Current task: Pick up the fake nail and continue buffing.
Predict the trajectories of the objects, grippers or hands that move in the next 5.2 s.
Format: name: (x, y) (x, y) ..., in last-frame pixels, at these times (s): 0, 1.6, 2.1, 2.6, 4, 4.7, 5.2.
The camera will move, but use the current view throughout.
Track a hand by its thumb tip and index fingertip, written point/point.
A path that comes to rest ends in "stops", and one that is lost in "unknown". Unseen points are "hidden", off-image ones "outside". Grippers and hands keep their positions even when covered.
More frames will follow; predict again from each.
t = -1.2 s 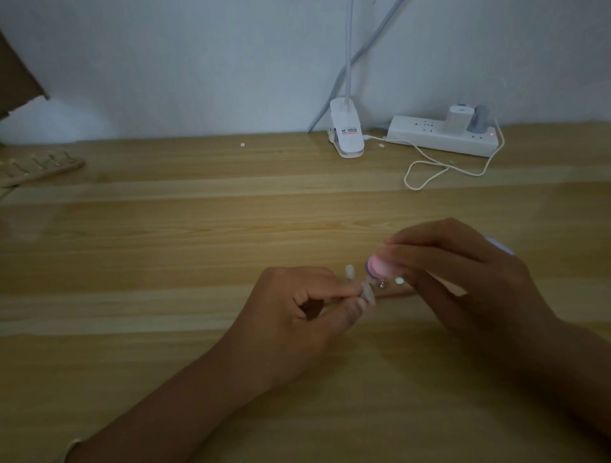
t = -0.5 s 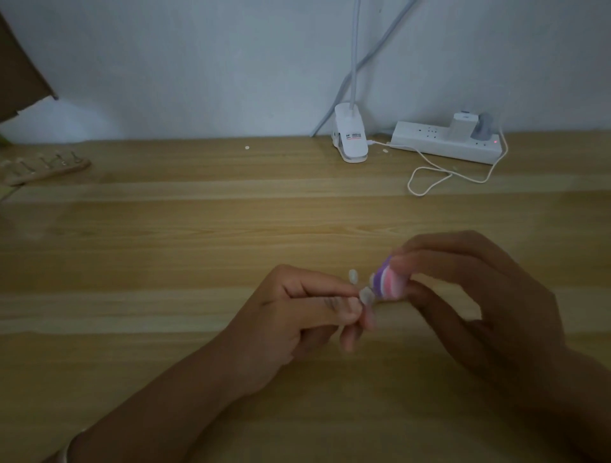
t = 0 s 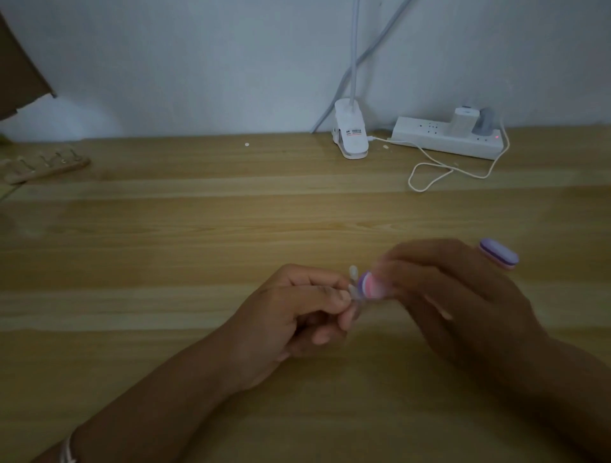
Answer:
pink and purple nail buffer: (373, 285) hidden hidden (363, 296) (350, 306) (377, 264) (374, 278)
frosted fake nail on a metal peg: (355, 293) (341, 293) (345, 295) (343, 293) hidden (368, 286) (370, 296)
left hand: (351, 301)/(350, 326) (337, 305)/(345, 316) (345, 305)/(337, 321) (339, 302)/(336, 320) (365, 300)/(372, 324) (367, 296)/(378, 297) (369, 299)/(375, 302)

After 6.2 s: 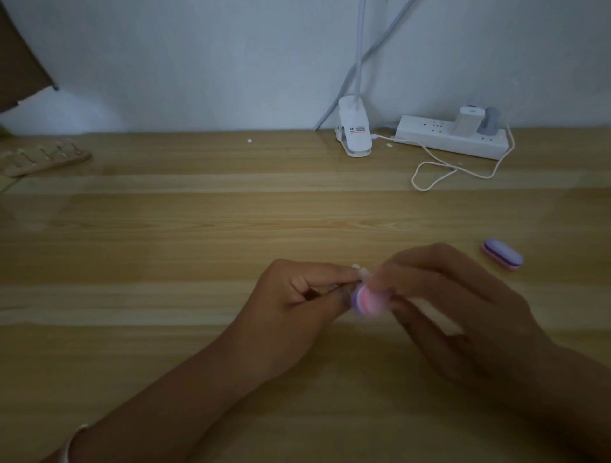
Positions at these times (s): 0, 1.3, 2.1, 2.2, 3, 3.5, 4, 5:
pink and purple nail buffer: (368, 300) (393, 271) (391, 271) (391, 286) (391, 270) (383, 286) (377, 292) (371, 282)
frosted fake nail on a metal peg: (364, 275) (371, 282) (375, 305) (367, 287) (368, 299) (360, 295) (360, 270) (357, 288)
left hand: (365, 291)/(380, 278) (372, 289)/(387, 317) (373, 302)/(371, 334) (369, 294)/(370, 324) (361, 305)/(353, 333) (359, 299)/(353, 324) (354, 274)/(360, 308) (365, 292)/(373, 287)
right hand: (393, 280)/(371, 268) (411, 259)/(392, 241) (410, 263)/(384, 252) (416, 265)/(392, 248) (410, 259)/(391, 245) (406, 275)/(379, 265) (409, 271)/(379, 258) (400, 277)/(374, 257)

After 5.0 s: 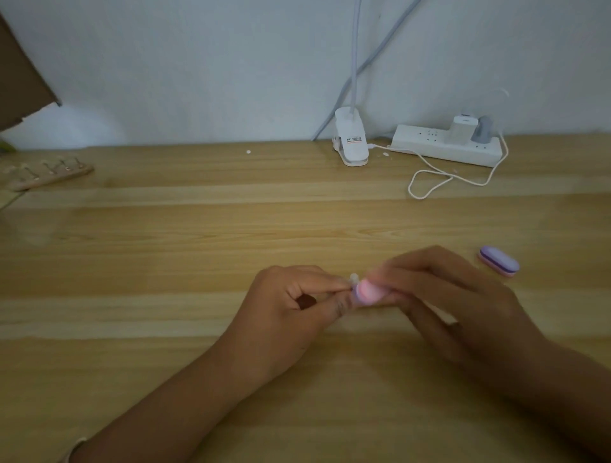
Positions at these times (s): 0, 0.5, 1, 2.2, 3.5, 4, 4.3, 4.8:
pink and purple nail buffer: (369, 291) (349, 325) (366, 311) (377, 292) (452, 427) (452, 427) (420, 356) (381, 272)
frosted fake nail on a metal peg: (355, 298) (359, 292) (362, 285) hidden (359, 290) (360, 286) (365, 284) (368, 292)
left hand: (363, 301)/(371, 296) (366, 309)/(378, 298) (361, 301)/(376, 301) (369, 298)/(381, 315) (360, 298)/(369, 296) (357, 293)/(370, 285) (363, 294)/(376, 295) (363, 299)/(374, 303)
right hand: (397, 286)/(371, 267) (383, 304)/(350, 300) (393, 292)/(369, 280) (405, 276)/(380, 264) (396, 287)/(367, 288) (392, 289)/(385, 285) unknown

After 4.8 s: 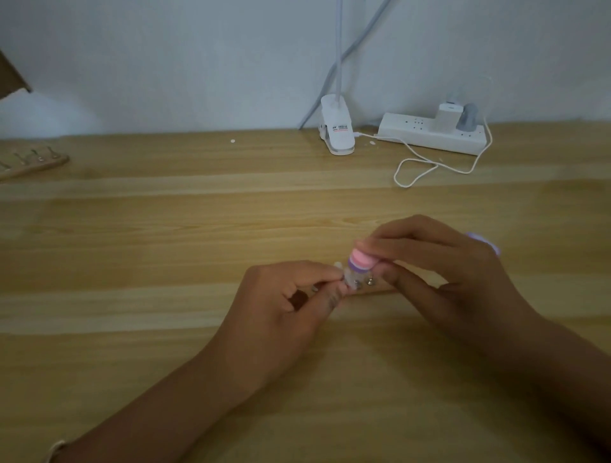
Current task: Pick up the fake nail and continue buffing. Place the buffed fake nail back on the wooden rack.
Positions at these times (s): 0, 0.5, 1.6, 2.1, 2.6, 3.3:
pink and purple nail buffer: (364, 259) (369, 271) (425, 248) (425, 248) (425, 248) hidden
frosted fake nail on a metal peg: (350, 279) (357, 290) (359, 282) (393, 262) (429, 209) outside
wooden rack with frosted nails: (366, 288) (366, 288) (366, 288) (355, 282) (391, 215) outside
left hand: (345, 286)/(356, 290) (354, 292)/(362, 299) (364, 301)/(378, 290) (334, 312)/(321, 274) (358, 226)/(350, 211) outside
right hand: (373, 260)/(360, 239) (376, 270)/(367, 247) (363, 298)/(351, 274) (393, 274)/(387, 262) (419, 243)/(430, 224) outside

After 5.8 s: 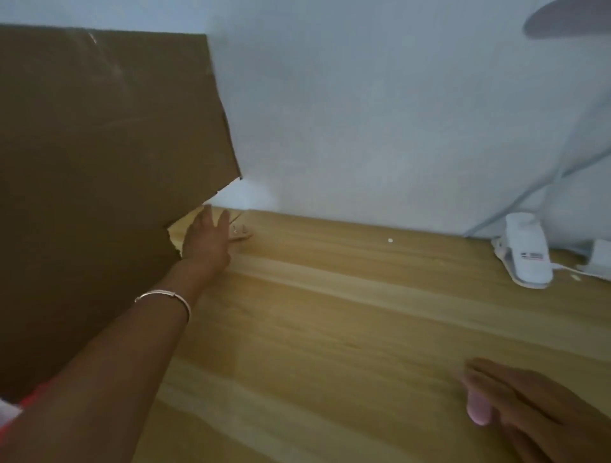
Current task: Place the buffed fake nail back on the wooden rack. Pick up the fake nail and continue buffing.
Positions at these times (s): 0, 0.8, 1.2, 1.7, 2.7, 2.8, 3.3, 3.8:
pink and purple nail buffer: hidden (521, 321) outside (591, 396) outside outside outside outside
wooden rack with clear nails: hidden (477, 378) (551, 445) (558, 450) stops
clear fake nail on a metal peg: hidden hidden (484, 399) (494, 410) hidden hidden hidden hidden

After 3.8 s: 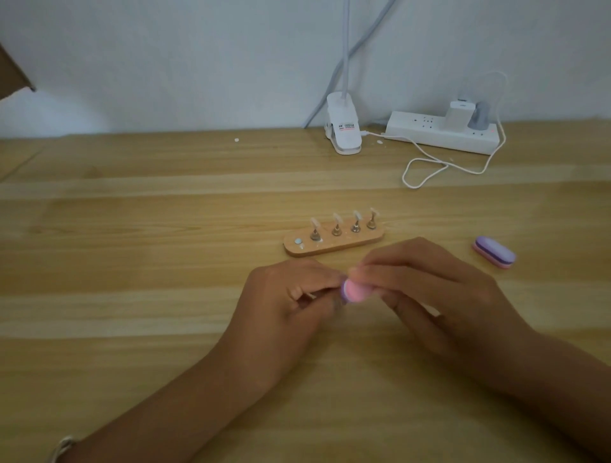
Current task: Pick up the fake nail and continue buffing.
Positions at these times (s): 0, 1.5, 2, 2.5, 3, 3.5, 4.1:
pink and purple nail buffer: (355, 289) (366, 280) (354, 303) (374, 271) (375, 274) (380, 278) (364, 291)
clear fake nail on a metal peg: hidden hidden (354, 274) (351, 275) (356, 282) (360, 290) hidden
left hand: (356, 292)/(366, 284) (357, 291)/(364, 281) (357, 295)/(368, 286) (355, 287)/(366, 286) (358, 291)/(376, 298) (360, 293)/(378, 315) (366, 297)/(361, 329)
right hand: (384, 276)/(357, 267) (394, 268)/(368, 262) (382, 286)/(357, 281) (398, 264)/(377, 264) (397, 269)/(378, 263) (405, 264)/(377, 266) (392, 275)/(367, 260)

